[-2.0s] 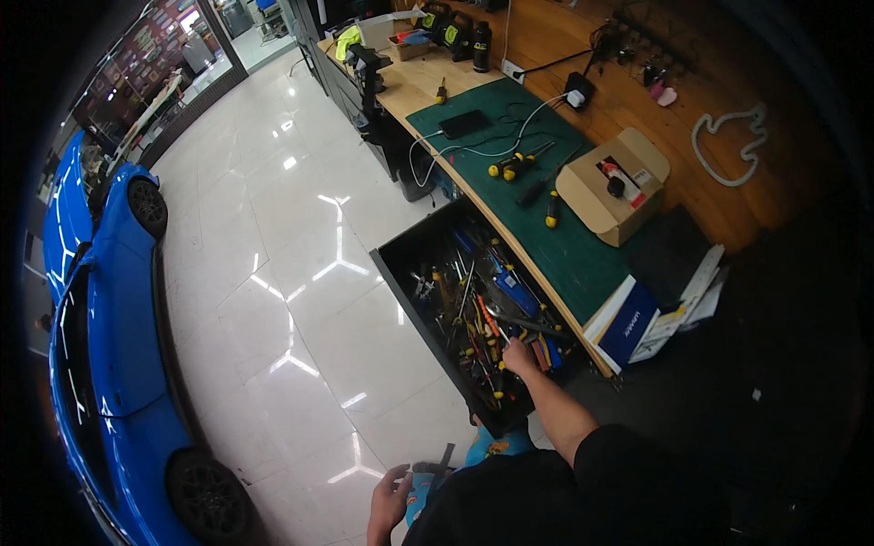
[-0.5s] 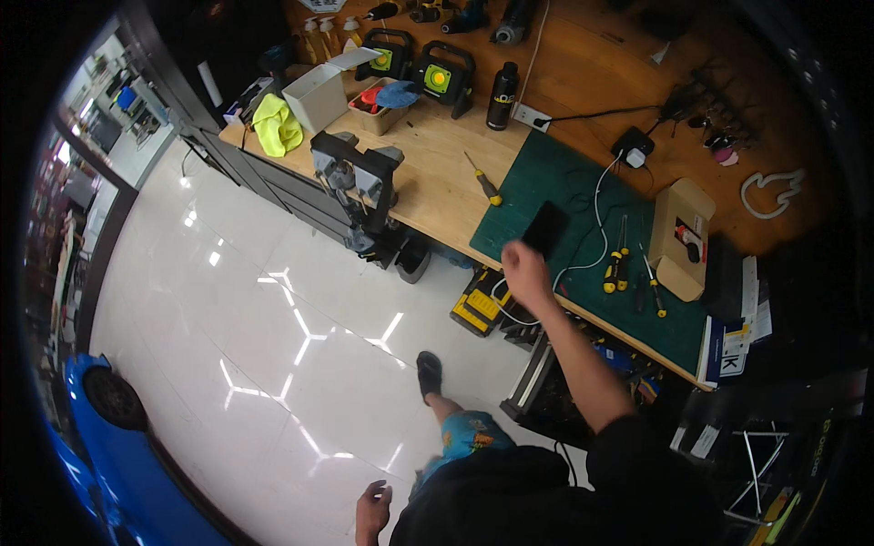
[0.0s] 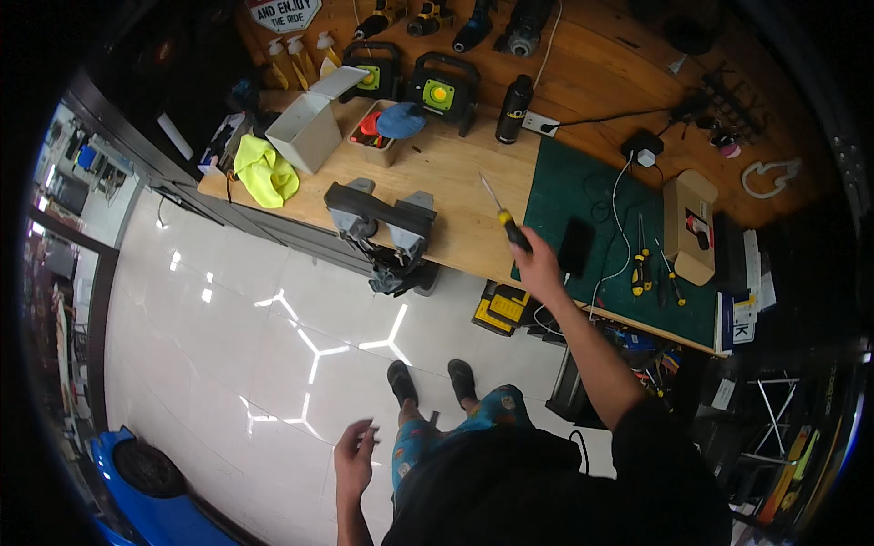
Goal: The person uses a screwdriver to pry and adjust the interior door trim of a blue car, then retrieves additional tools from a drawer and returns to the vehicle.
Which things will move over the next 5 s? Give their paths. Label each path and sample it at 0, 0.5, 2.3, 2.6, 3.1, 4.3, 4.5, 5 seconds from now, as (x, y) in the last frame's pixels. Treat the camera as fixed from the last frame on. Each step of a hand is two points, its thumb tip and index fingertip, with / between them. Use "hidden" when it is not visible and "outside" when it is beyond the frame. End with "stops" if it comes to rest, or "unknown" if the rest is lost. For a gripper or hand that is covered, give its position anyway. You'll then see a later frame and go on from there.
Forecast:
yellow and black screwdriver: (509, 224) (439, 345) (608, 436) (621, 426) (664, 399) (716, 409) (711, 409) (679, 439)
slim yellow and black screwdriver: (673, 278) (673, 278) (673, 278) (673, 278) (673, 278) (647, 415) (636, 409) (601, 421)
left hand: (371, 434)/(371, 424) (380, 309)/(391, 288) (605, 378)/(603, 383) (627, 374)/(622, 379) (672, 356)/(665, 359) (684, 399)/(688, 408) (720, 371)/(722, 370) (706, 396)/(702, 401)
right hand: (510, 249)/(515, 234) (457, 375)/(467, 343) (616, 456)/(607, 441) (621, 446)/(611, 437) (662, 412)/(652, 408) (702, 409)/(701, 406) (697, 406)/(695, 403) (668, 443)/(666, 436)

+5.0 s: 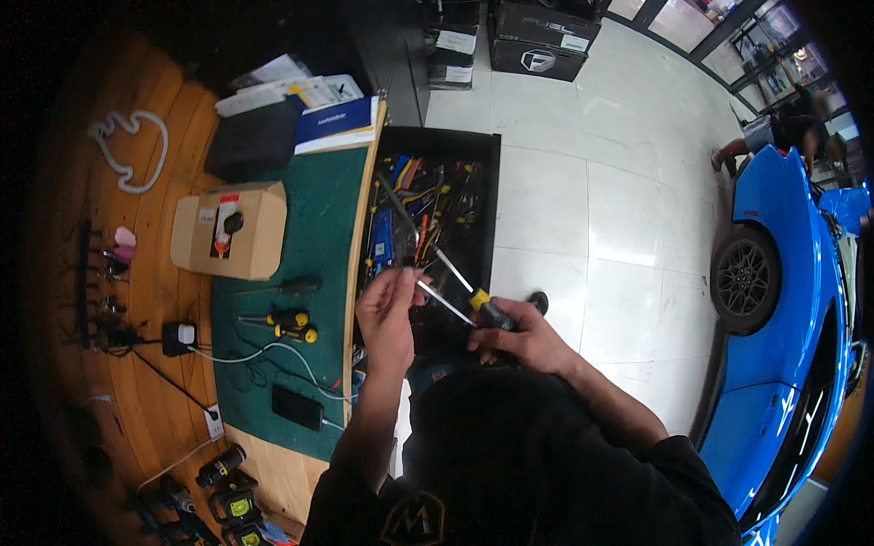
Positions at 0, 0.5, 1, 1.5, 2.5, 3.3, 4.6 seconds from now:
yellow and black screwdriver: (481, 300) (566, 301) (602, 252) (618, 122) (622, 108) (586, 184) (600, 218)
slim yellow and black screwdriver: (474, 326) (530, 326) (561, 290) (599, 169) (586, 155) (590, 195) (597, 226)
left hand: (406, 273)/(417, 269) (521, 265)/(535, 263) (567, 213)/(579, 222) (586, 92)/(595, 101) (567, 107)/(584, 105) (430, 340)/(430, 336) (291, 291)/(266, 311)
right hand: (483, 335)/(476, 323) (579, 321)/(563, 314) (614, 264)/(588, 261) (640, 136)/(617, 138) (636, 118)/(620, 124) (596, 201)/(587, 199) (594, 217)/(590, 229)

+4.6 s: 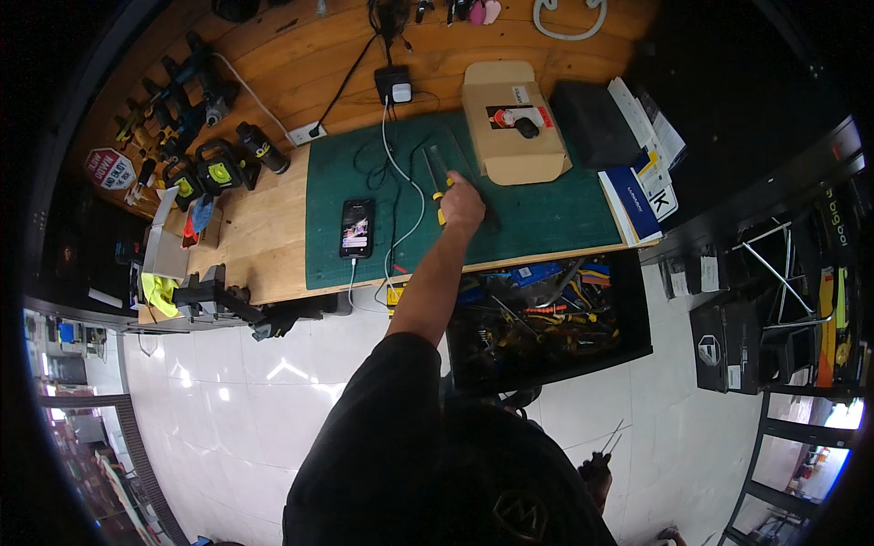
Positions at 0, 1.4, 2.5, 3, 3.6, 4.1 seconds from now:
yellow and black screwdriver: (605, 460) (680, 503) (756, 509) (757, 530) outside outside
slim yellow and black screwdriver: (595, 460) (682, 497) (758, 506) (759, 527) outside outside
long yellow and black screwdriver: (451, 183) (704, 469) (766, 493) (768, 519) outside hidden
left hand: (473, 200)/(446, 178) (734, 416)/(727, 420) (780, 469)/(778, 471) (778, 507)/(776, 508) (767, 537)/(765, 540) unknown
right hand: (605, 455)/(593, 455) (686, 491)/(684, 490) (759, 506)/(757, 506) (763, 523)/(759, 525) outside unknown

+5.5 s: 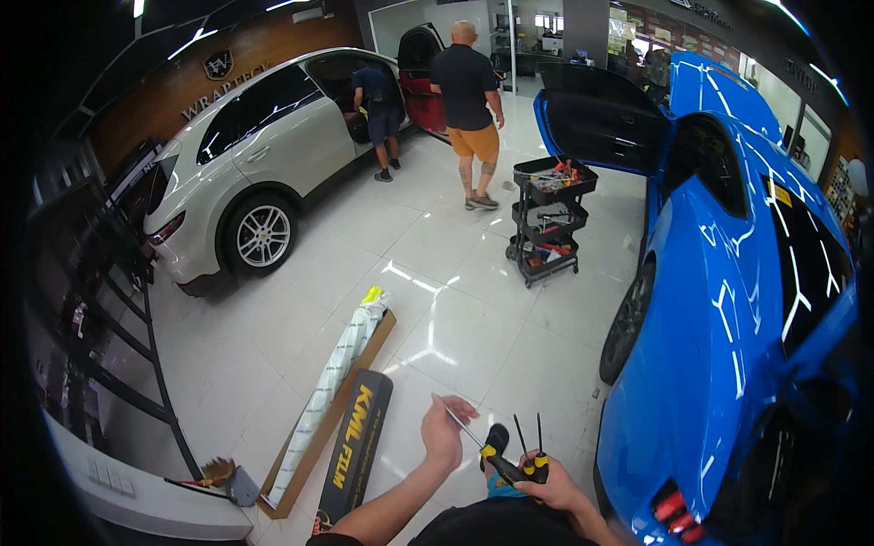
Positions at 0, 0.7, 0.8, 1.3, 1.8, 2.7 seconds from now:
yellow and black screwdriver: (541, 463) (483, 222) (478, 203) (509, 159) hidden hidden
slim yellow and black screwdriver: (529, 467) (477, 225) (472, 205) (503, 161) hidden hidden
long yellow and black screwdriver: (490, 455) (451, 222) (449, 198) (451, 133) (473, 124) (541, 103)
left hand: (439, 398)/(464, 406) (407, 203)/(421, 205) (423, 181)/(435, 184) (447, 126)/(453, 130) (474, 119)/(476, 121) (548, 100)/(550, 105)
right hand: (516, 488)/(523, 468) (471, 233)/(472, 228) (467, 211)/(470, 206) (500, 160)/(503, 162) (549, 182)/(551, 185) (537, 198)/(542, 204)

